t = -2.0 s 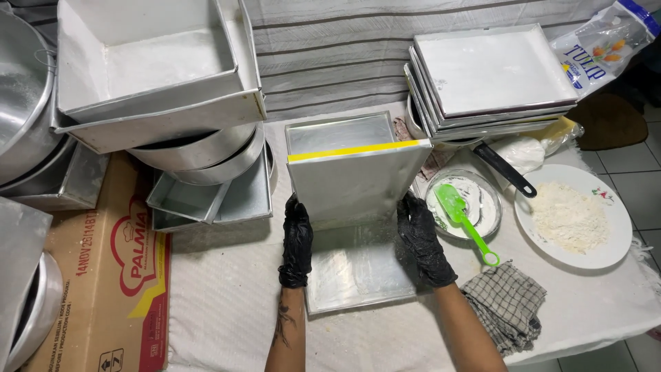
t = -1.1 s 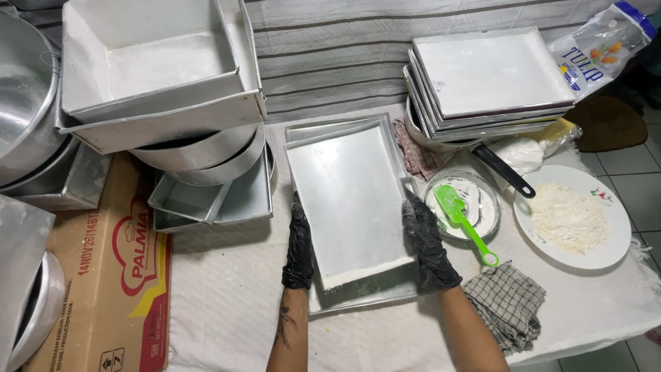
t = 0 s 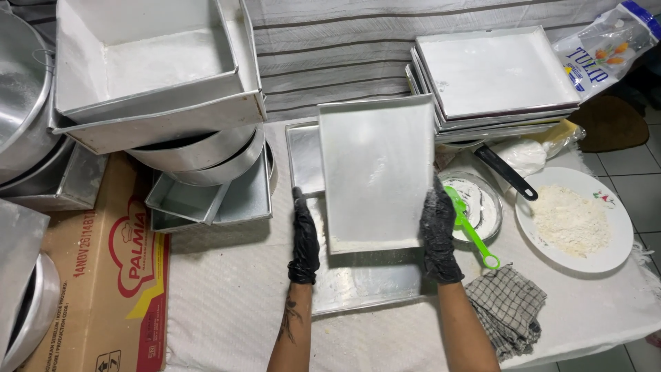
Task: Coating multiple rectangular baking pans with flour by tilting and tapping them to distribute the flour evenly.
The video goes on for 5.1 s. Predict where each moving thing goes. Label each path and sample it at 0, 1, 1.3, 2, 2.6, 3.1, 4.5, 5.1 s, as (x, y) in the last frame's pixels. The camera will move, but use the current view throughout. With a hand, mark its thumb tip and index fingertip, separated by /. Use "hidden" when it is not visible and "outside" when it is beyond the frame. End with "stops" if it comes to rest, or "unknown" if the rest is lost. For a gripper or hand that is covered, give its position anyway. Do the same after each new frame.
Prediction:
shallow rectangular baking pan with yellow underside: (376, 176) (357, 177) (357, 179) (359, 174) (340, 171) (355, 198) (330, 211) (352, 234)
left hand: (312, 216)/(306, 197) (307, 210)/(303, 191) (325, 222)/(322, 202) (313, 213)/(308, 191) (307, 227)/(302, 205) (279, 229)/(290, 204) (265, 213)/(262, 207) (263, 225)/(297, 219)
right hand: (427, 201)/(428, 188) (417, 205)/(417, 193) (414, 204)/(415, 192) (422, 198)/(423, 187) (428, 201)/(460, 187) (418, 193)/(428, 189) (424, 183)/(423, 169) (412, 192)/(407, 179)

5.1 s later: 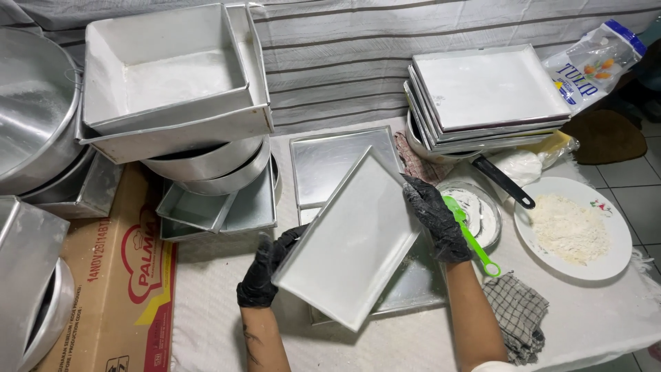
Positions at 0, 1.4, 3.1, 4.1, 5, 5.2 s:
shallow rectangular baking pan with yellow underside: (351, 240) (374, 196) (377, 218) (385, 261) (389, 169) (446, 129)
left hand: (266, 230)/(298, 225) (285, 222)/(286, 199) (298, 216)/(309, 196) (306, 220)/(317, 209) (321, 225)/(328, 211) (317, 227)/(315, 206)
right hand: (409, 199)/(404, 186) (411, 220)/(411, 206) (419, 226)/(409, 212) (413, 229)/(398, 222) (423, 192)/(442, 173) (477, 177)/(518, 164)

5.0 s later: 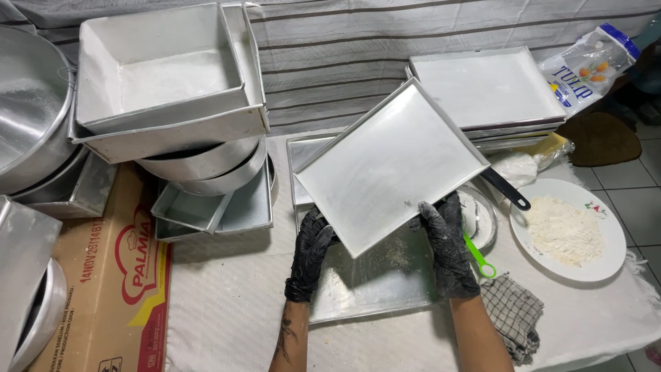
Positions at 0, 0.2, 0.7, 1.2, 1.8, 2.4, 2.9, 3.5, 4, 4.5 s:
shallow rectangular baking pan with yellow underside: (387, 168) (444, 128) (502, 88) (490, 83) stops
green plastic spatula: (472, 249) (472, 249) (472, 249) (472, 249) (472, 249) (456, 222) (483, 216) (486, 214) (495, 224) (468, 225)
round metal bowl of white grease: (467, 217) (467, 217) (467, 217) (467, 217) (467, 217) (467, 217) (467, 217) (467, 217) (454, 214) (423, 208)
left hand: (319, 225)/(326, 211) (315, 226)/(313, 206) (311, 231)/(311, 211) (304, 228)/(305, 213) (301, 227)/(301, 215) (306, 206)/(303, 189) (320, 197)/(315, 179) (325, 209)/(323, 193) (300, 217)/(297, 205) (305, 220)/(307, 202)
right hand: (421, 192)/(440, 173) (475, 177)/(516, 164) (531, 115)/(575, 126) (452, 150)/(467, 137) (453, 125)/(456, 118) (454, 214)/(456, 198) (482, 234)/(483, 219) (479, 238)/(491, 223) (484, 237)/(509, 224) (458, 229)/(489, 219)

